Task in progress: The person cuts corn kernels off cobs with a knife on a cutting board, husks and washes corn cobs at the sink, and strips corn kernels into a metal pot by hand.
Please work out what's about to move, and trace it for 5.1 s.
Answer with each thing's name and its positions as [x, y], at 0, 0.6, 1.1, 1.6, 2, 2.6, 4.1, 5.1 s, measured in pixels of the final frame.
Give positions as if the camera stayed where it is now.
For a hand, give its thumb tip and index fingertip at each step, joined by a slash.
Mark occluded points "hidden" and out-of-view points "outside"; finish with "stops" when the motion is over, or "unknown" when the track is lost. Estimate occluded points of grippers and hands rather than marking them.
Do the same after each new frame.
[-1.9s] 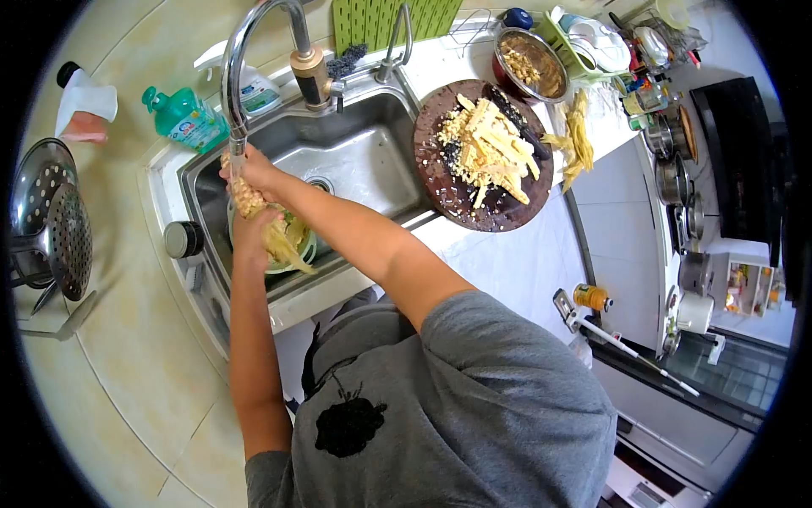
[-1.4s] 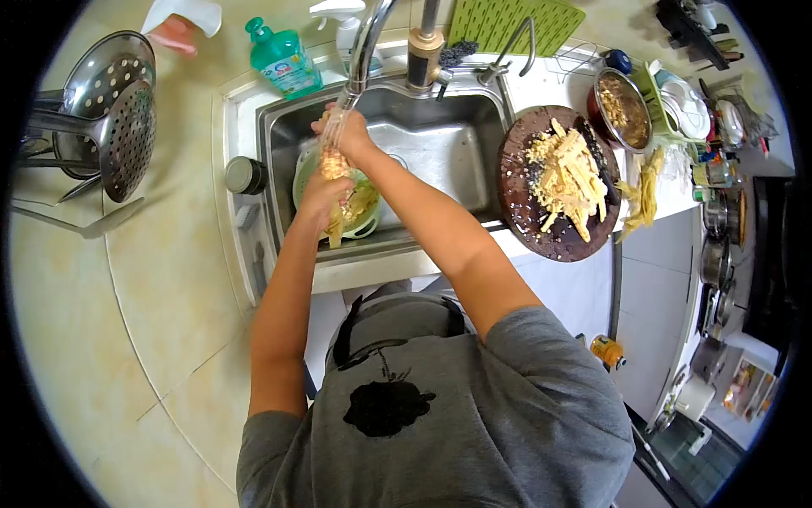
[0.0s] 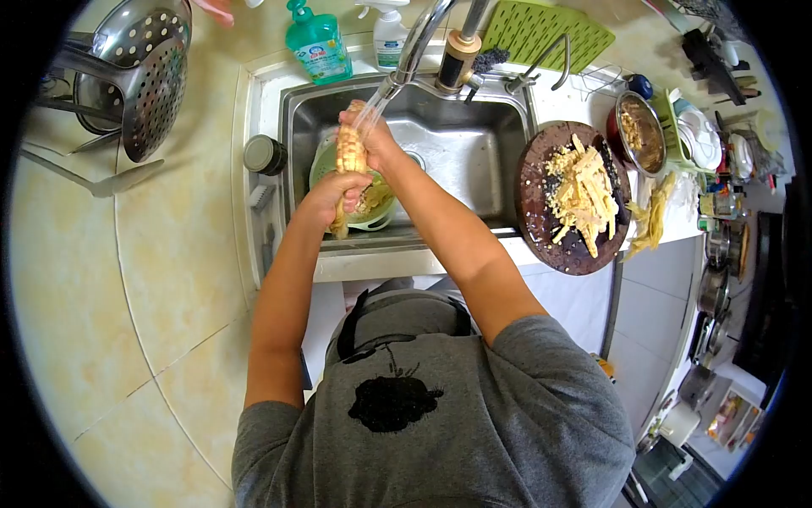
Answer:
husked corn cob: [350, 154] [353, 154] [358, 149] [350, 137] [361, 150] [358, 147] [368, 137] [397, 174]
left hand: [367, 177]/[368, 180] [365, 176]/[364, 170] [360, 174]/[344, 164] [360, 159]/[351, 152] [360, 176]/[347, 165] [369, 170]/[365, 164] [372, 135]/[371, 133] [393, 178]/[389, 177]
right hand: [342, 114]/[351, 105] [347, 106]/[363, 97] [359, 107]/[359, 108] [333, 146]/[375, 102] [368, 108]/[360, 113] [351, 116]/[373, 102] [433, 124]/[459, 113] [447, 92]/[476, 87]

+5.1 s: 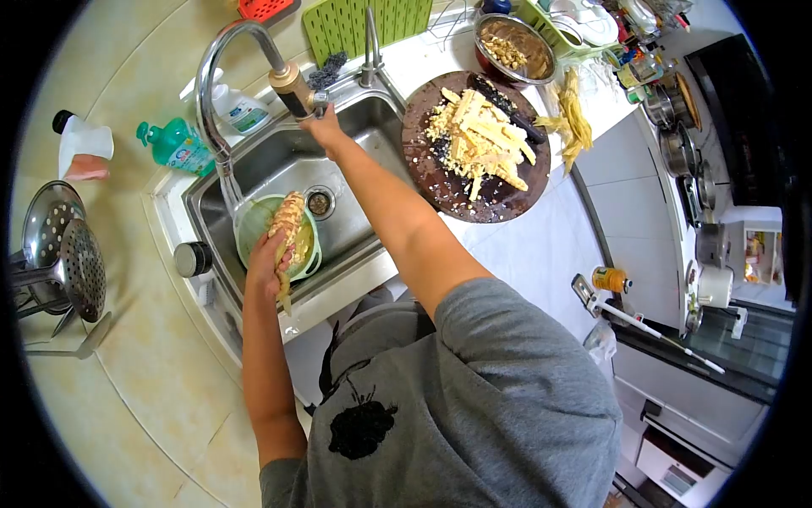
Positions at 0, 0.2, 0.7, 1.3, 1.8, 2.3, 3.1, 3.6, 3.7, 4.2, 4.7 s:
husked corn cob: [287, 222] [300, 222] [398, 177] [435, 167] [436, 164] [457, 158] [464, 152] stops
dark-bladed kitchen knife: [505, 104] [505, 104] [493, 97] [493, 91] [457, 157] [467, 153] [476, 167] [461, 154] [458, 153] [452, 153] [445, 155]
left hand: [283, 229]/[284, 228] [299, 227]/[299, 228] [402, 182]/[383, 174] [445, 182]/[424, 159] [443, 177]/[428, 166] [466, 166]/[444, 154] [477, 158]/[454, 153] [476, 165]/[451, 154] stops
right hand: [301, 124]/[329, 102] [308, 125]/[329, 106] [511, 111]/[505, 101] [527, 114]/[526, 101] [490, 173]/[492, 163] [502, 170]/[504, 162] [530, 191]/[535, 183] [503, 176]/[509, 169] [498, 172]/[504, 165] [495, 180]/[501, 172] [486, 181]/[488, 174]

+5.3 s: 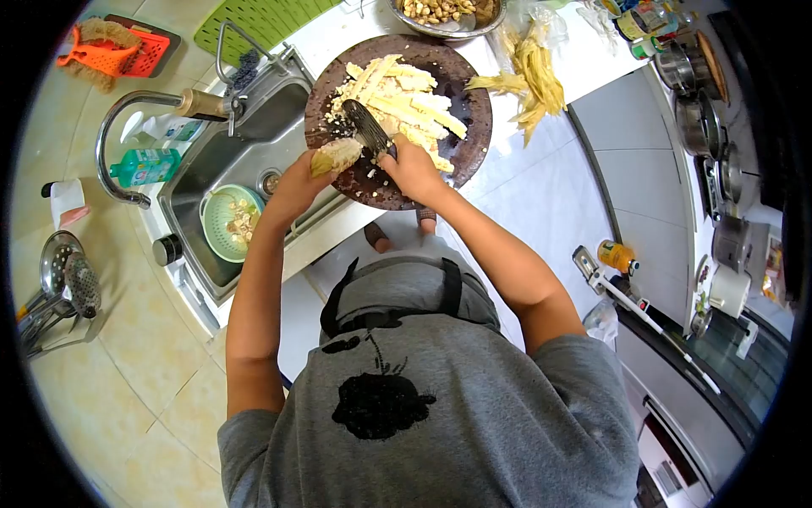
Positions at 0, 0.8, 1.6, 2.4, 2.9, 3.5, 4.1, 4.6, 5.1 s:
dark-bladed kitchen knife: [367, 128] [336, 143] [348, 141] [356, 130] [343, 155] [338, 137] [343, 142] [353, 147] [360, 133]
right hand: [383, 157]/[395, 146] [360, 176]/[370, 164] [373, 171]/[378, 162] [369, 155]/[379, 144] [376, 192]/[390, 180] [373, 167]/[376, 159] [372, 174]/[381, 161] [384, 177]/[386, 169] [376, 156]/[383, 146]

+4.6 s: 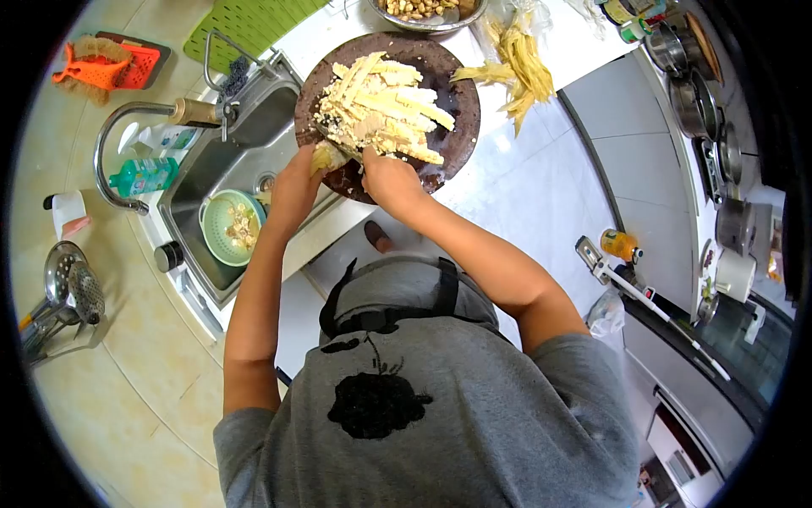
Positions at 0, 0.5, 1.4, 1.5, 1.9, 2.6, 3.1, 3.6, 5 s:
dark-bladed kitchen knife: [340, 144] [347, 130] [328, 157] [326, 155] [320, 142] [335, 147] [340, 139] [344, 129] [337, 154]
right hand: [372, 172]/[374, 164] [364, 152]/[371, 142] [369, 187]/[372, 174] [363, 186]/[368, 173] [356, 173]/[361, 157] [371, 180]/[376, 167] [369, 173]/[375, 160] [365, 153]/[371, 142] [376, 192]/[387, 177]

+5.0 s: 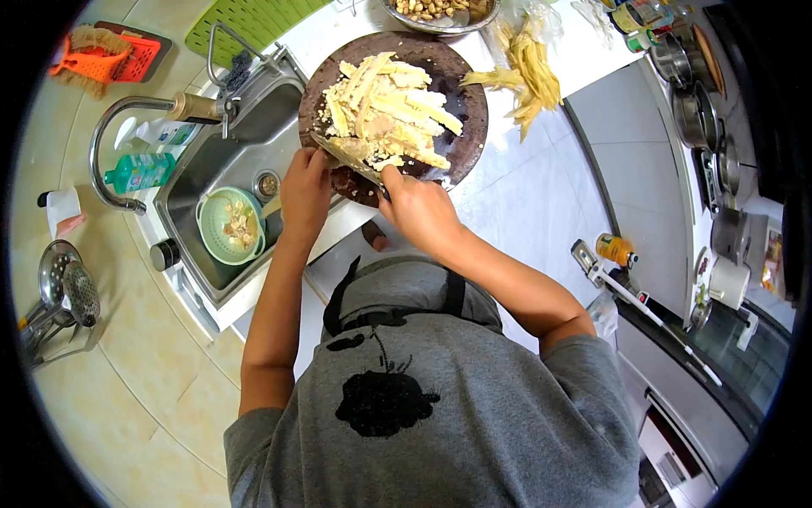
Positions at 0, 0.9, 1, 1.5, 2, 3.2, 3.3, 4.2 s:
husked corn cob: [336, 152] [337, 154] [337, 155] [351, 160] [342, 155] [325, 161] [325, 161] [338, 161]
dark-bladed kitchen knife: [348, 159] [359, 158] [357, 162] [340, 141] [358, 149] [349, 152] [345, 148] [357, 162]
left hand: [324, 170]/[325, 157] [333, 169]/[324, 153] [333, 169]/[327, 152] [353, 174]/[349, 158] [338, 170]/[334, 156] [322, 177]/[306, 162] [324, 174]/[307, 162] [336, 181]/[322, 172]
right hand: [386, 198]/[398, 184] [384, 192]/[397, 181] [382, 198]/[395, 185] [373, 175]/[381, 160] [393, 187]/[401, 173] [377, 186]/[385, 172] [374, 183]/[380, 170] [375, 188]/[387, 174]

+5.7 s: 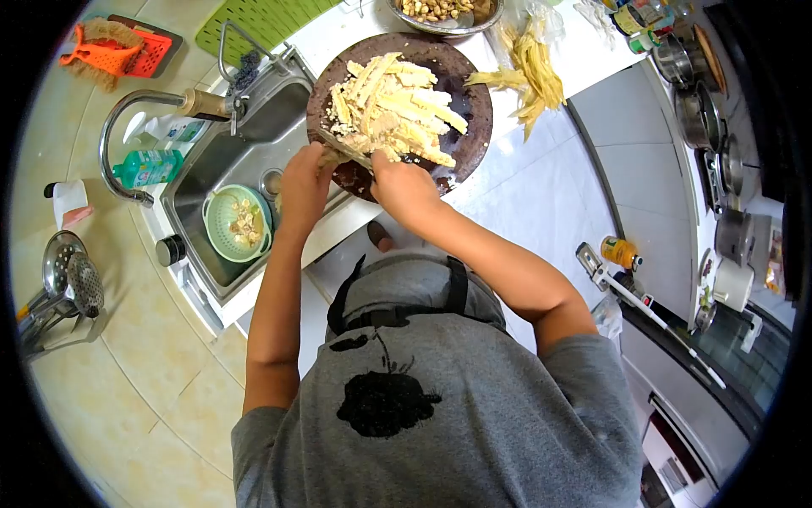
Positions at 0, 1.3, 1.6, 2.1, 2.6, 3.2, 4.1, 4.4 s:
husked corn cob: [335, 152] [347, 147] [350, 143] [356, 141] [358, 141] [333, 151] [342, 138] [345, 136]
dark-bladed kitchen knife: [346, 150] [355, 139] [344, 129] [354, 128] [361, 129] [370, 130] [361, 132] [357, 142]
left hand: [331, 165]/[324, 157] [344, 165]/[338, 157] [345, 160]/[342, 150] [351, 148]/[350, 137] [349, 156]/[349, 141] [319, 169]/[311, 165] [333, 147]/[329, 132] [333, 153]/[330, 142]
right hand: [378, 183]/[385, 169] [387, 170]/[388, 162] [373, 154]/[374, 145] [377, 152]/[378, 146] [381, 162]/[388, 151] [390, 160]/[398, 150] [382, 169]/[393, 156] [384, 182]/[395, 166]

